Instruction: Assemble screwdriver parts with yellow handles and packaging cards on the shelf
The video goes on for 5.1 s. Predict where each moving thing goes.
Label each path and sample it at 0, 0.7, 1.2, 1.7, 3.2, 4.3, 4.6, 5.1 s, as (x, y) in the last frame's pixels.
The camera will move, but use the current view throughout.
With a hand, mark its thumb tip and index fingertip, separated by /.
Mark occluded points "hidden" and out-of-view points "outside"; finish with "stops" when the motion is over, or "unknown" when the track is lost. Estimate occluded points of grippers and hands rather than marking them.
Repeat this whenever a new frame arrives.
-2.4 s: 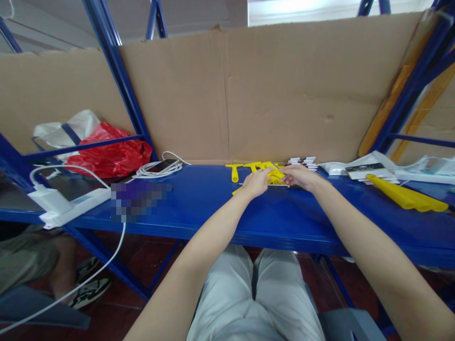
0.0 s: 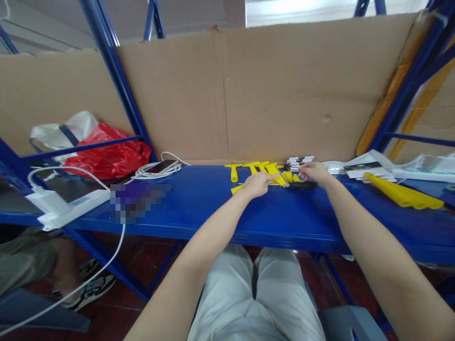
left hand: (269, 181)/(277, 174) (275, 187)/(284, 181) stops
right hand: (297, 170)/(296, 171) (311, 178)/(309, 179) stops

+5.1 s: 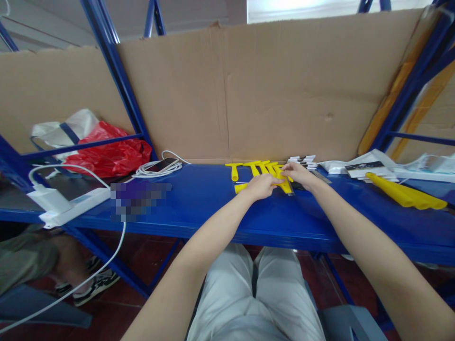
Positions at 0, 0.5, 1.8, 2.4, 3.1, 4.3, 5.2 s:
yellow T-shaped scraper handle: (264, 185) (261, 183) (252, 183) stops
left hand: (275, 185)/(284, 180) (271, 181)/(277, 174) (264, 181)/(270, 172) (265, 181)/(271, 172) stops
right hand: (281, 173)/(282, 171) (279, 173)/(277, 166) (317, 174)/(318, 174) (317, 178)/(314, 177) (318, 179)/(316, 180) (315, 181)/(312, 182) (313, 177)/(309, 178)

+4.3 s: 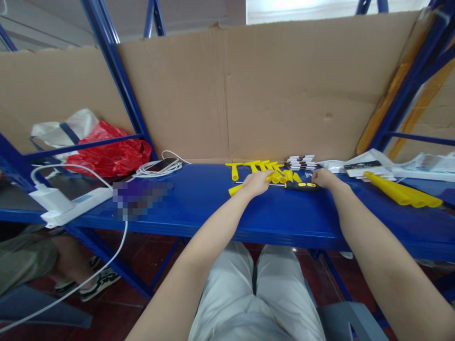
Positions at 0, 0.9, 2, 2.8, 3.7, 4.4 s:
right hand: (314, 180)/(311, 182) (312, 177)/(308, 178) (275, 167)/(280, 164) (268, 171)/(274, 169) (271, 171)/(273, 168) (273, 170)/(275, 164)

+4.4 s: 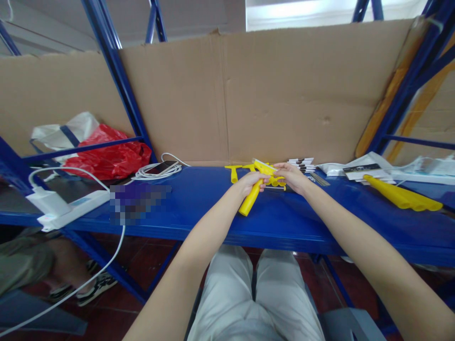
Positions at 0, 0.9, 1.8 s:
left hand: (270, 178)/(270, 176) (265, 174)/(264, 172) (258, 173)/(257, 171)
right hand: (272, 173)/(274, 167) (275, 170)/(280, 171) (300, 194)/(299, 188)

